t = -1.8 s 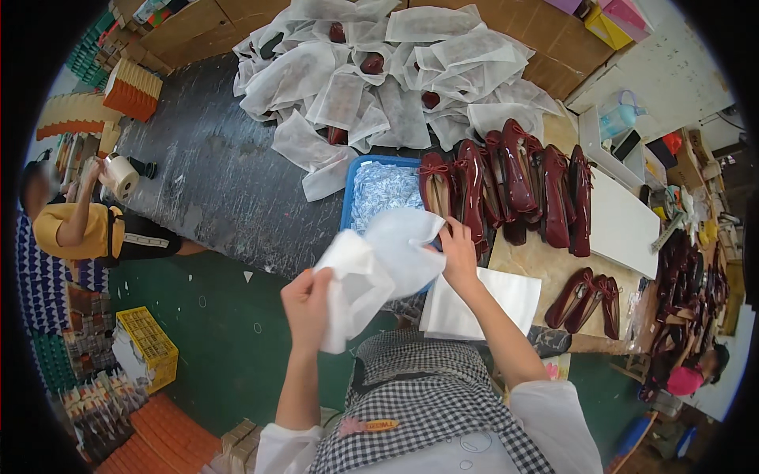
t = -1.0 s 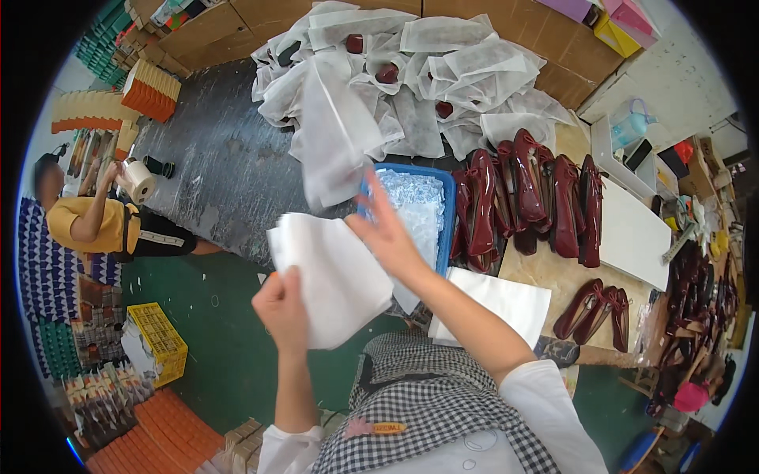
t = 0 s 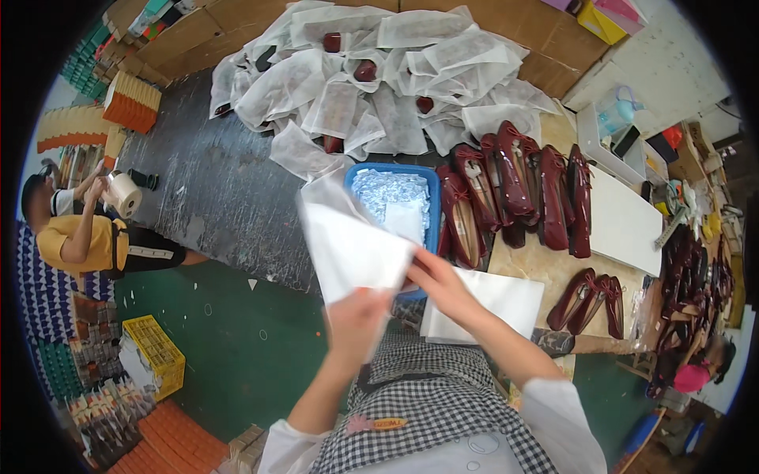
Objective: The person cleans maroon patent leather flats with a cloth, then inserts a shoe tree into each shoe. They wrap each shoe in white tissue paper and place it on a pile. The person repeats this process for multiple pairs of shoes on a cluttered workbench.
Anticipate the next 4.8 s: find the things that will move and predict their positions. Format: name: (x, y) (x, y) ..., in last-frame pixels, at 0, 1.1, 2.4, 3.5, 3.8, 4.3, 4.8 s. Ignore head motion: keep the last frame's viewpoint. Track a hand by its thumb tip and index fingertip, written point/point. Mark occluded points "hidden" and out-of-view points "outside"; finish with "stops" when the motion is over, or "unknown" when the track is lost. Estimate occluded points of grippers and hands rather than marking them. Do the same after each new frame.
bunch of white fabric bags: (356, 263) (419, 265) (357, 241) (385, 267) (397, 268) (403, 218) (403, 255)
maroon patent flat: (460, 217) (446, 301) hidden hidden hidden hidden hidden
maroon patent flat: (553, 198) (553, 198) (553, 198) (380, 156) hidden hidden hidden
maroon patent flat: hidden hidden (438, 100) (452, 36) stops
maroon patent flat: (512, 168) (512, 168) (512, 168) (512, 168) (512, 168) (481, 256) (355, 55)
white fabric bag: hidden hidden (442, 88) (452, 36) stops
left hand: (371, 290)/(364, 301) (433, 290)/(414, 302) (360, 233)/(361, 250) (391, 283)/(393, 289) (363, 257)/(368, 268) (422, 229)/(411, 245) (367, 255)/(372, 267)
right hand: (402, 269)/(397, 237) (478, 310)/(466, 296) (439, 192)/(432, 172) (435, 249)/(421, 231) (474, 226)/(479, 210) (509, 285)/(502, 261) (446, 247)/(447, 242)

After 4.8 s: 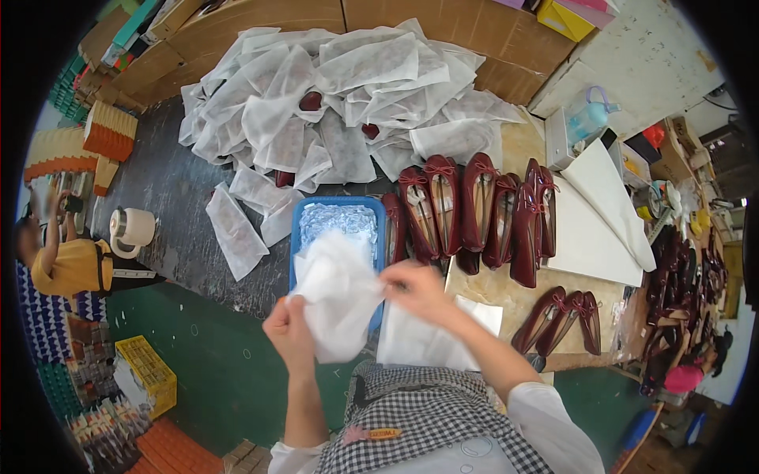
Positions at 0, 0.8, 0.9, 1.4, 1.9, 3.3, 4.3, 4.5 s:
bunch of white fabric bags: (337, 296) (308, 281) (314, 270) (365, 281) (337, 274) (360, 257) (410, 327) (343, 285)
maroon patent flat: (478, 201) (305, 157) (269, 102) (274, 97) (274, 97) hidden hidden hidden
maroon patent flat: (444, 204) (444, 204) (444, 204) (444, 204) (445, 250) (450, 134) hidden hidden
maroon patent flat: hidden hidden hidden hidden hidden (404, 210) (420, 190) (447, 74)
white fabric bag: hidden (302, 149) (270, 94) (274, 97) (274, 97) hidden hidden hidden
white fabric bag: hidden hidden hidden hidden hidden (382, 167) (413, 170) (454, 71)
left hand: (301, 297)/(308, 307) (297, 294)/(302, 308) (281, 290)/(291, 303) (362, 264)/(344, 282) (344, 262)/(333, 277) (383, 299)/(368, 319) (389, 312)/(393, 303) (276, 280)/(280, 282)
right hand: (382, 287)/(384, 280) (329, 249)/(320, 226) (309, 284)/(300, 266) (460, 235)/(458, 214) (472, 288)/(465, 249) (414, 243)/(418, 216) (445, 220)/(427, 197) (394, 218)/(394, 194)

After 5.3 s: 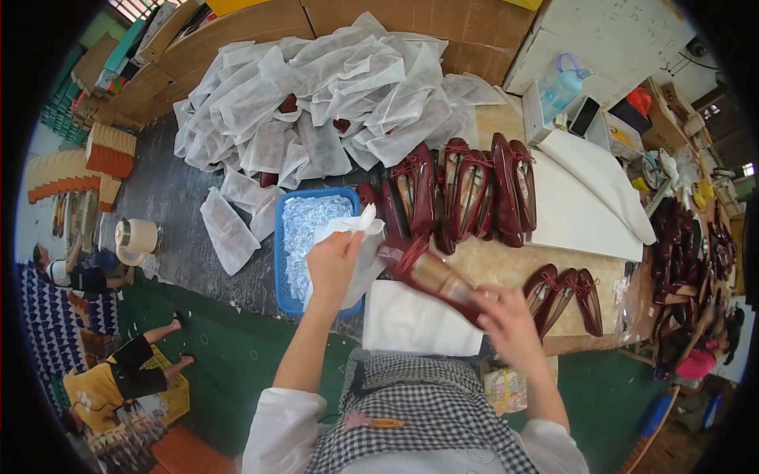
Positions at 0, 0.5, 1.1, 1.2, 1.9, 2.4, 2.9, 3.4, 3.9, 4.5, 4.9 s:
bunch of white fabric bags: (356, 249) (350, 261) (349, 221) (356, 224) (348, 234) (374, 238) (369, 225) (315, 228) (310, 257) (371, 248) (379, 240)
maroon patent flat: (436, 281) (409, 90) (409, 90) (409, 90) (409, 90) (409, 90) (409, 90) hidden hidden hidden hidden
maroon patent flat: (472, 196) (472, 196) (427, 266) (412, 267) (353, 49) (353, 49) (353, 49) hidden hidden hidden hidden
maroon patent flat: (524, 185) (524, 185) (524, 185) (524, 185) (524, 185) (524, 184) (437, 277) (345, 216) (339, 141) stops
white fabric bag: hidden hidden hidden hidden hidden hidden hidden (329, 185) (339, 141) stops
left hand: (365, 238)/(355, 251) (344, 255)/(346, 267) (371, 219)/(364, 228) (400, 252)/(390, 261) (370, 241)/(368, 257) (375, 240)/(359, 258) (374, 229)/(361, 247) (339, 262)/(322, 289) (313, 237)/(320, 257) (371, 240)/(367, 255) (388, 227)/(380, 241)
right hand: (482, 315)/(477, 286) (376, 266)/(380, 265) (481, 301)/(471, 268) (450, 298)/(442, 271) (478, 233)/(479, 230) (516, 224)/(521, 212) (491, 296)/(486, 277) (390, 241)/(378, 229) (450, 219)/(450, 218) (504, 219)/(512, 209) (514, 212)/(521, 199)

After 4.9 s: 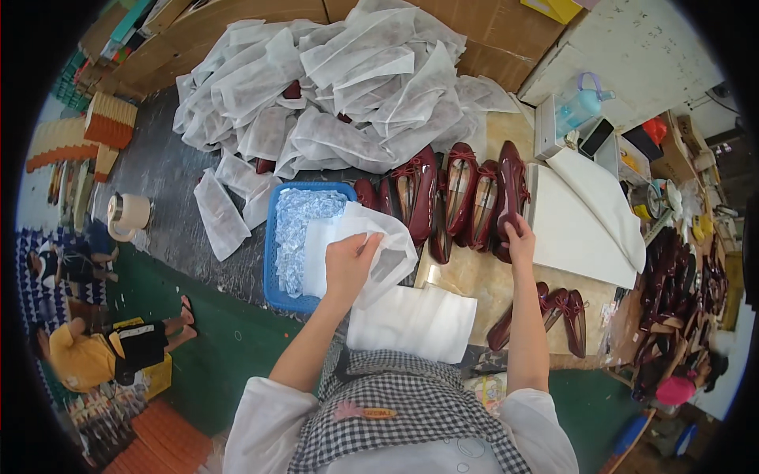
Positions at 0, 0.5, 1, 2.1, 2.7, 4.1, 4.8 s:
bunch of white fabric bags: (368, 249) (343, 243) (303, 239) (329, 253) (398, 253) (354, 266) (371, 263)
maroon patent flat: (510, 199) (376, 293) (370, 112) hidden hidden hidden hidden
maroon patent flat: hidden hidden hidden (394, 109) hidden (339, 136) (339, 136)
white fabric bag: hidden hidden hidden (390, 98) hidden (339, 136) (339, 136)
left hand: (378, 236)/(369, 250) (323, 243)/(310, 261) (312, 256)/(313, 258) (353, 265)/(340, 245) (380, 289)/(377, 283) (315, 264)/(317, 254) (382, 286)/(381, 283)
right hand: (508, 226)/(516, 213) (445, 314)/(436, 302) (344, 239)/(343, 215) (379, 200)/(384, 172) (391, 271)/(380, 269) (389, 313)/(380, 293) (380, 286)/(384, 278)

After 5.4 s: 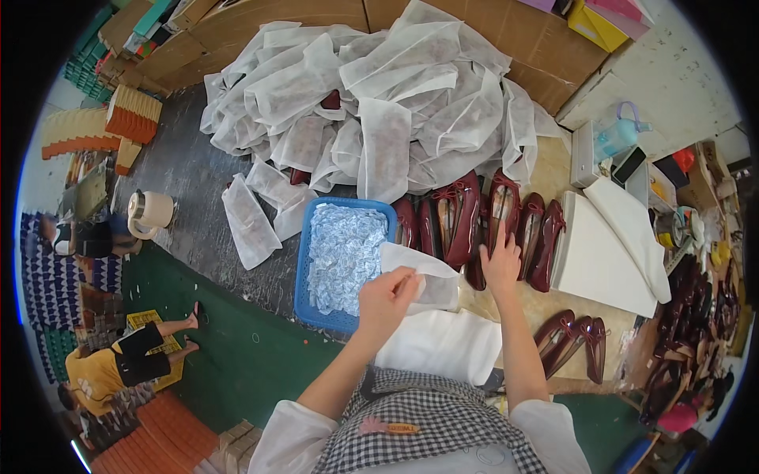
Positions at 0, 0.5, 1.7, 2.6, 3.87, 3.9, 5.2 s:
bunch of white fabric bags: (421, 278) (412, 250) (508, 135) (508, 135) (508, 135) (508, 135) hidden
bunch of white fabric bags: hidden hidden (434, 337) (364, 340) (394, 293) (389, 288) (363, 262)
maroon patent flat: (502, 213) (453, 311) (508, 138) (508, 138) (508, 138) (508, 138) hidden
maroon patent flat: (463, 219) (463, 219) (463, 219) (463, 219) (429, 311) (424, 281) (480, 110)
maroon patent flat: hidden (493, 233) (493, 233) (493, 233) (493, 233) (493, 233) (414, 128)
left hand: (412, 277)/(409, 281) (410, 271)/(408, 266) (482, 353)/(465, 350) (356, 339)/(360, 341) (423, 325)/(417, 328) (421, 330)/(413, 332) (360, 284)/(350, 299)
right hand: (484, 250)/(502, 227) (486, 359)/(476, 331) (477, 363)/(475, 352) (439, 355)/(433, 341) (454, 325)/(446, 309) (451, 303)/(444, 285) (399, 257)/(398, 232)

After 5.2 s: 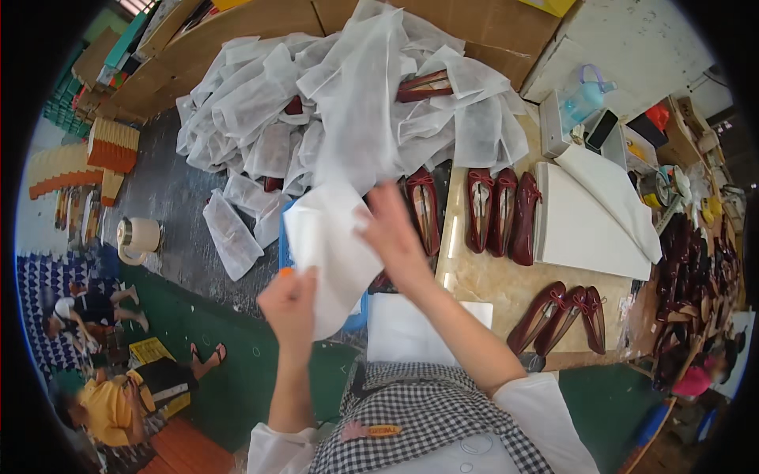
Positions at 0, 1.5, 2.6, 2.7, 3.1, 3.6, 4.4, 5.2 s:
bunch of white fabric bags: (330, 255) (360, 267) (344, 272) (357, 265) (369, 266) (352, 292) (361, 267) (360, 314)
maroon patent flat: (362, 118) (345, 37) hidden hidden hidden hidden hidden hidden
maroon patent flat: (502, 212) (502, 212) (501, 210) (500, 210) (491, 214) (375, 220) (289, 186) (289, 186)
maroon patent flat: (423, 211) (424, 209) (396, 72) stops
maroon patent flat: (524, 218) (524, 218) (524, 218) (524, 218) (524, 218) (524, 218) (480, 232) (347, 132)
white fabric bag: hidden hidden hidden hidden hidden (379, 183) (326, 206) (326, 206)
left hand: (328, 277)/(322, 293) (350, 282)/(346, 288) (364, 281)/(353, 295) (375, 275)/(363, 287) (379, 269)/(369, 277) (347, 317)/(343, 324) (359, 274)/(353, 279) (341, 313)/(339, 323)
right hand: (363, 245)/(361, 222) (427, 238)/(431, 221) (487, 247)/(498, 231) (491, 248)/(502, 229) (483, 249)/(493, 232) (382, 256)/(381, 230) (494, 278)/(497, 249) (410, 267)/(423, 243)

